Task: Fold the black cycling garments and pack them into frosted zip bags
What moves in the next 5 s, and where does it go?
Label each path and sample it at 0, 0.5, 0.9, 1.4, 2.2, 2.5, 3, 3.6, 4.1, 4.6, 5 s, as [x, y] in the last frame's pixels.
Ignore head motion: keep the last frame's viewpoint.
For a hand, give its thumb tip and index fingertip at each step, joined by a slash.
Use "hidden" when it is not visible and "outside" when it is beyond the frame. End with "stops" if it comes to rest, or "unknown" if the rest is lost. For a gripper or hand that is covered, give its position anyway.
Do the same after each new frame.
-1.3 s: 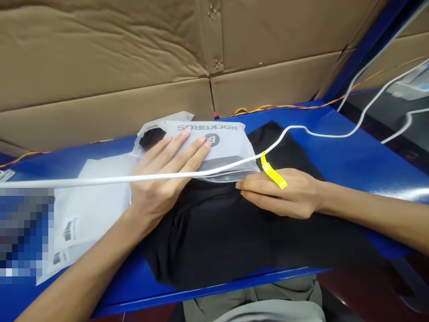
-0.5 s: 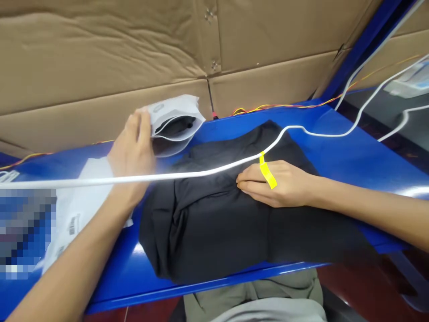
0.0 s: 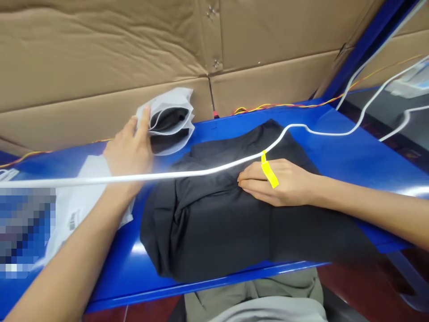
black cycling garment with orange lettering: [238, 215] [238, 215] [246, 210] [243, 208] [241, 221] [237, 213] [235, 186] [234, 182] [235, 181] stops
left hand: [153, 131]/[147, 107] [180, 155]/[183, 132] [237, 276]/[224, 239] [224, 242]/[214, 239] [185, 268]/[212, 296] [198, 270]/[188, 261] [190, 172]/[192, 173] [187, 165]/[187, 162] [213, 193]/[216, 169] [217, 188]/[220, 164] [199, 165]/[192, 168]
right hand: [248, 185]/[245, 189] [249, 186]/[247, 191] [272, 257]/[283, 218] [274, 224]/[283, 228] [289, 242]/[300, 268] [344, 244]/[281, 231] [274, 150]/[271, 168] [270, 153]/[260, 146] [261, 160]/[252, 142] [265, 165]/[258, 145] [266, 147]/[265, 143]

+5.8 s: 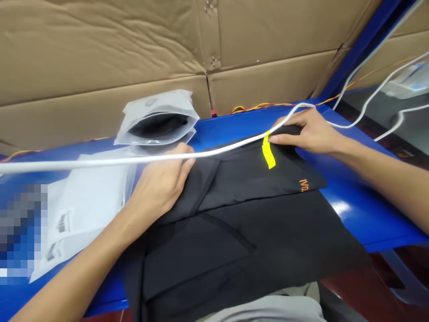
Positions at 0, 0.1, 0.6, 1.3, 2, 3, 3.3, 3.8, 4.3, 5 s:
black cycling garment with orange lettering: [235, 178] [235, 179] [245, 197] [254, 208] [221, 212] [212, 205] [215, 201] [217, 194] [220, 192] [233, 191]
left hand: [192, 159]/[191, 162] [189, 157]/[189, 160] [205, 171]/[201, 171] [229, 221]/[215, 210] [229, 235]/[227, 170] [223, 208]/[213, 138] [199, 181]/[203, 139] [193, 176]/[193, 137] [194, 184]/[198, 146] [217, 199]/[231, 181]
right hand: [267, 142]/[267, 141] [268, 140]/[269, 142] [279, 167]/[262, 156] [280, 158]/[264, 164] [280, 217]/[219, 160] [252, 206]/[204, 211] [252, 201]/[220, 176] [259, 182]/[236, 158] [251, 176]/[231, 155] [259, 181]/[237, 171]

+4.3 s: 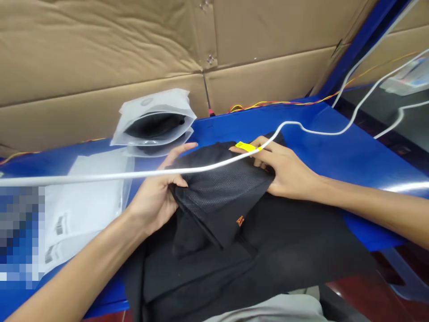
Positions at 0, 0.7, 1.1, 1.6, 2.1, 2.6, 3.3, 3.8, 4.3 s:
black cycling garment with orange lettering: [218, 192] [231, 191] [232, 190] [229, 189] [228, 205] [224, 203] [221, 185] stops
frosted zip bag with barcode label: [82, 206] [82, 206] [82, 206] [82, 206] [82, 206] [82, 206] [82, 206] [82, 206] [113, 183]
left hand: [191, 185]/[195, 146] [215, 199]/[229, 181] [220, 209]/[236, 188] [217, 201]/[228, 169] [212, 201]/[225, 167] [214, 203]/[226, 174] [227, 204]/[219, 160] [161, 167]/[146, 183] [155, 173]/[156, 182]
right hand: [249, 176]/[228, 155] [257, 181]/[235, 171] [241, 178]/[258, 170] [244, 191]/[238, 155] [246, 221]/[220, 185] [246, 212]/[222, 206] [242, 197]/[228, 183] [251, 189]/[233, 183] [250, 193]/[236, 182]

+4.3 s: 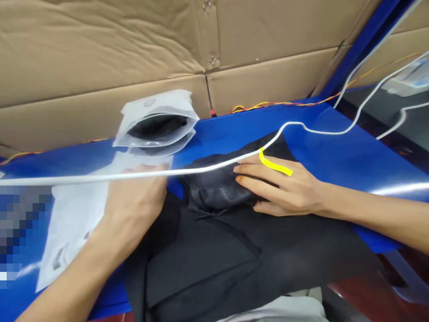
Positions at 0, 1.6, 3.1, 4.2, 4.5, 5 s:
black cycling garment with orange lettering: [223, 185] [223, 221] [227, 198] [235, 187] [235, 186] [237, 182]
frosted zip bag with barcode label: [117, 183] [216, 159] [229, 151] [227, 150] [230, 149] [227, 153]
left hand: [158, 174]/[158, 182] [205, 190]/[213, 185] [206, 194]/[224, 163] [203, 181]/[215, 178] [207, 183]/[223, 178] [214, 192]/[218, 192]
right hand: [254, 194]/[240, 183] [253, 219]/[252, 231] [259, 183]/[232, 183] [267, 179]/[226, 177] [268, 175]/[228, 173] [269, 170]/[235, 160]

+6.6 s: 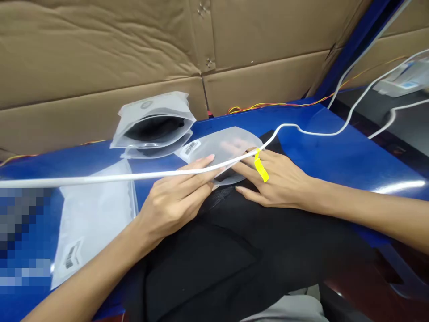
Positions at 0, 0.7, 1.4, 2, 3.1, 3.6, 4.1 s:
black cycling garment with orange lettering: [227, 164] [242, 132] [246, 124] [250, 118] stops
frosted zip bag with barcode label: [221, 155] [243, 125] [247, 116] stops
black cycling garment with orange lettering: [241, 241] [241, 241] [241, 241] [244, 225] [239, 213] [234, 231] [236, 194]
left hand: [209, 185]/[217, 192] [226, 203]/[231, 181] [234, 249]/[250, 199] [244, 320]/[214, 273] [183, 267]/[187, 254] [166, 284]/[157, 316] [175, 173]/[177, 167]
right hand: [237, 185]/[228, 165] [254, 147]/[241, 131] [251, 146]/[244, 122] [274, 291]/[289, 249] [286, 226]/[298, 246] [326, 261]/[323, 261] [289, 171]/[264, 166]

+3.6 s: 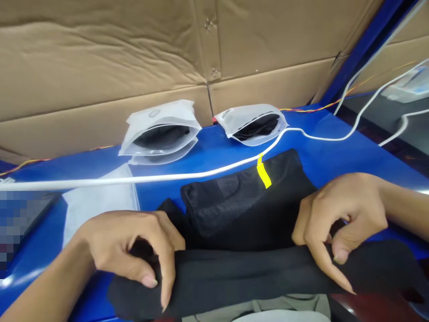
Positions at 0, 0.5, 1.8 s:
black cycling garment with orange lettering: [241, 246] [242, 204] [247, 199]
left hand: [172, 300]/outside [181, 181]/[182, 174] [195, 224]/[213, 191]
right hand: [339, 283]/[335, 279] [296, 182]/[270, 175] [273, 155]/[271, 159]

